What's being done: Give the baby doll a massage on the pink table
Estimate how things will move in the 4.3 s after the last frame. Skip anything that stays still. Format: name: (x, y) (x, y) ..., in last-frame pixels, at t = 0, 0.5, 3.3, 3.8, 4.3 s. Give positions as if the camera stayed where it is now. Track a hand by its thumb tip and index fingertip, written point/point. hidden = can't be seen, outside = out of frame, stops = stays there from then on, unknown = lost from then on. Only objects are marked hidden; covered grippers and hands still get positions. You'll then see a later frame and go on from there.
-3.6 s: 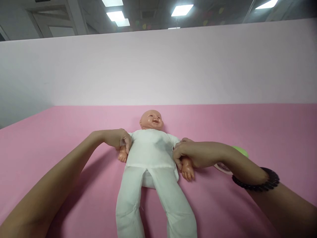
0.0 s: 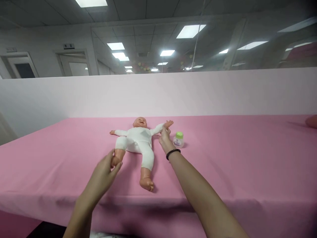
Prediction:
right hand: (163, 125)/(163, 125) (149, 128)/(151, 124) (163, 125)/(163, 124) (141, 135)/(138, 130) (165, 125)/(165, 123)

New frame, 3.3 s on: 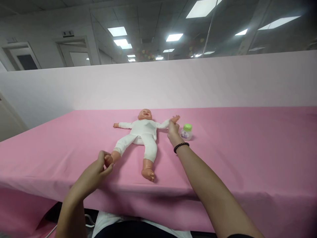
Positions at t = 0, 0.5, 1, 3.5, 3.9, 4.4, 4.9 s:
left hand: (114, 161)/(109, 161) (133, 136)/(132, 133) (116, 163)/(111, 161) unknown
right hand: (169, 117)/(169, 116) (146, 127)/(143, 122) (172, 117)/(172, 115) (136, 179)/(143, 153) (148, 165)/(145, 151) (151, 135)/(148, 132) (165, 155)/(157, 155)

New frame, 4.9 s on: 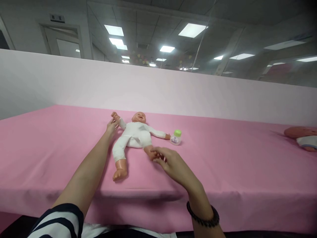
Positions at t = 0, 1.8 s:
right hand: (158, 159)/(151, 159) (148, 147)/(142, 145)

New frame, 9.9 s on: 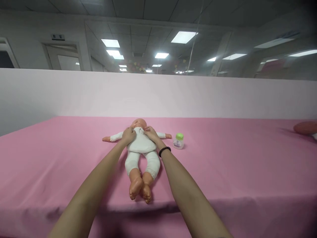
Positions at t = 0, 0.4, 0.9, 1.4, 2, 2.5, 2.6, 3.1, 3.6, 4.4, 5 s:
left hand: (134, 131)/(135, 128) (138, 133)/(138, 133) (137, 134)/(137, 134) (138, 137)/(139, 137) (142, 141)/(139, 142) (139, 144)/(139, 144) (138, 145)/(138, 144) (139, 146)/(137, 145) (139, 147)/(138, 146) (138, 144)/(137, 144) (139, 139)/(138, 138)
right hand: (144, 131)/(143, 128) (141, 133)/(140, 133) (143, 136)/(141, 135) (143, 138)/(141, 138) (143, 142)/(143, 142) (143, 144)/(143, 144) (143, 144)/(143, 144) (143, 146)/(141, 145) (144, 148)/(142, 147) (144, 144)/(141, 144) (144, 140)/(141, 139)

